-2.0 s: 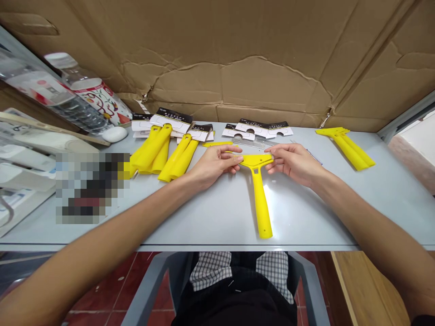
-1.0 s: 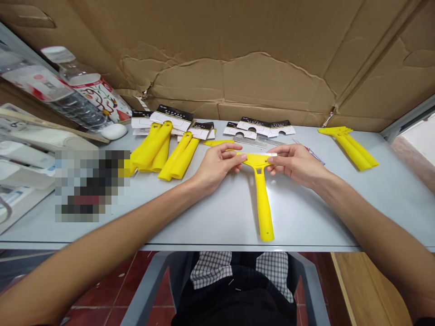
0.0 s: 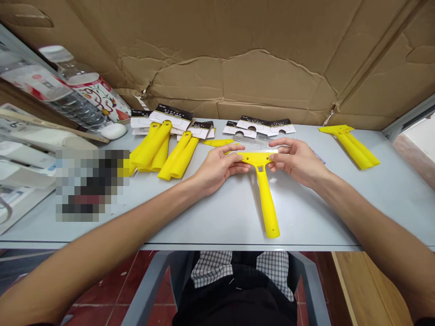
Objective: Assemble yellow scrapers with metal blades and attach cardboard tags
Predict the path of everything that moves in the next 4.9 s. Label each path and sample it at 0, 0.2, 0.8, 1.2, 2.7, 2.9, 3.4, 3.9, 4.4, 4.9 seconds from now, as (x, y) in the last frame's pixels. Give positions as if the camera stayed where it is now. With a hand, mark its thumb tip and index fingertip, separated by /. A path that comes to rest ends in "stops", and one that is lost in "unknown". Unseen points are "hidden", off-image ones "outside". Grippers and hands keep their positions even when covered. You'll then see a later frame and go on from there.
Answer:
left hand: (244, 156)/(245, 148) (245, 151)/(248, 158) (245, 156)/(247, 162) (246, 157)/(248, 163) (241, 155)/(244, 161) (241, 155)/(243, 161) (243, 155)/(244, 162) (246, 158)/(247, 168) stops
right hand: (266, 158)/(269, 146) (265, 157)/(270, 145) (267, 160)/(269, 147) (264, 159)/(269, 150) (290, 153)/(286, 154) (282, 158)/(274, 159) (279, 160)/(275, 162) (266, 157)/(262, 160) (264, 158)/(256, 163) (273, 164)/(254, 167)

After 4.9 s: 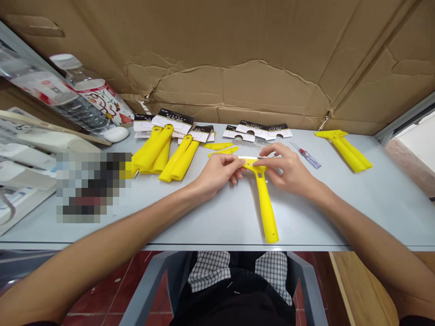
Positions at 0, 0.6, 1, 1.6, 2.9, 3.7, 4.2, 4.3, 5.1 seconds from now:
yellow scraper with metal blade: (262, 190) (263, 191) (263, 191) (263, 191) (253, 191) (245, 174) (247, 171) (247, 171) (243, 170)
left hand: (246, 161)/(246, 171) (247, 161)/(247, 170) (246, 161)/(247, 170) (246, 161)/(246, 170) (247, 157)/(246, 165) (249, 182)/(250, 151) (250, 181)/(253, 155) (250, 181)/(252, 157) (254, 185)/(263, 166)
right hand: (271, 167)/(253, 169) (267, 167)/(249, 168) (269, 167)/(248, 167) (268, 166)/(250, 167) (259, 173)/(259, 172) (260, 164)/(264, 161) (258, 169)/(262, 165) (257, 169)/(262, 166) (289, 124)/(283, 140)

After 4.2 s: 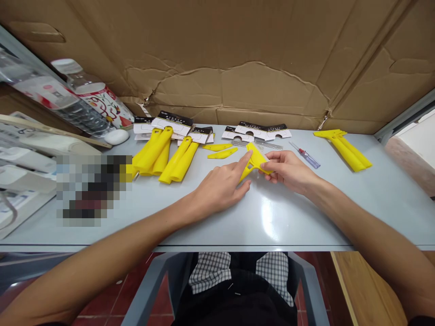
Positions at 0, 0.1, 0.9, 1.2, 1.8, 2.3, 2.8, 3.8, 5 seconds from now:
yellow scraper with metal blade: (247, 171) (247, 171) (242, 171) (239, 173) (236, 176) (236, 177) (238, 179) stops
left hand: (249, 182)/(252, 156) (249, 182)/(251, 158) (253, 185)/(262, 167) (250, 182)/(252, 169) (250, 178)/(240, 172) (250, 180)/(240, 174) (253, 185)/(245, 178) (254, 186)/(244, 180) (254, 187)/(246, 181)
right hand: (257, 169)/(261, 166) (256, 169)/(261, 166) (287, 124)/(282, 140) (280, 152)/(282, 155) (281, 163)/(277, 163) (276, 160)/(274, 163) (262, 161)/(261, 161) (263, 161)/(262, 164) (258, 161)/(267, 159)

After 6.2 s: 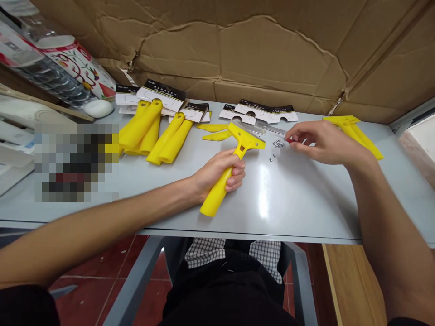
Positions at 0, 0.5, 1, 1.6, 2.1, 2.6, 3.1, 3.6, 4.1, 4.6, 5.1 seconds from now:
right hand: (292, 146)/(287, 145) (284, 149)/(276, 151) (282, 150)/(275, 152) (283, 148)/(279, 153) (285, 149)/(273, 150) (281, 149)/(275, 150) (288, 142)/(285, 140) (297, 145)/(286, 147) (290, 142)/(285, 146) (288, 145)/(292, 138) (287, 144)/(293, 142)

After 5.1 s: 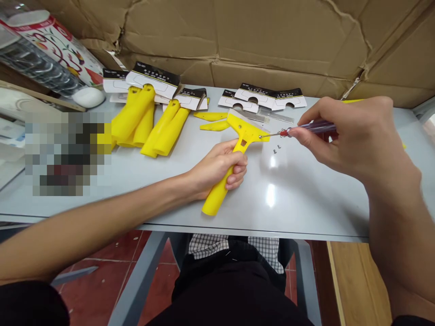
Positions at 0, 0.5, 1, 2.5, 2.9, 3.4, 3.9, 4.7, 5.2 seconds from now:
right hand: (295, 132)/(303, 130) (297, 126)/(305, 129) (294, 134)/(295, 133) (297, 136)/(300, 125) (301, 122)/(303, 131) (300, 134)/(289, 124) (298, 134)/(294, 118) (298, 131)/(296, 123) (296, 132)/(299, 129)

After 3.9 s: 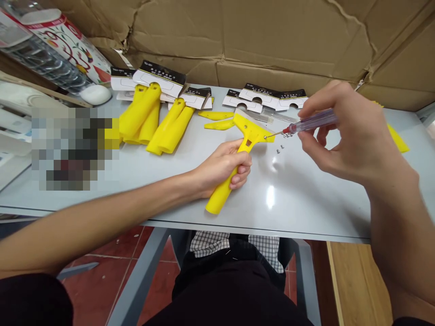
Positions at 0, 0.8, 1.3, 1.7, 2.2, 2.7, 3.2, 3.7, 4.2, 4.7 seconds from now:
right hand: (302, 134)/(299, 119) (303, 132)/(300, 124) (301, 132)/(304, 130) (308, 136)/(306, 127) (305, 133)/(310, 121) (308, 127)/(310, 134) (305, 126)/(312, 135) (301, 129)/(307, 133) (301, 129)/(306, 136) (298, 131)/(296, 128)

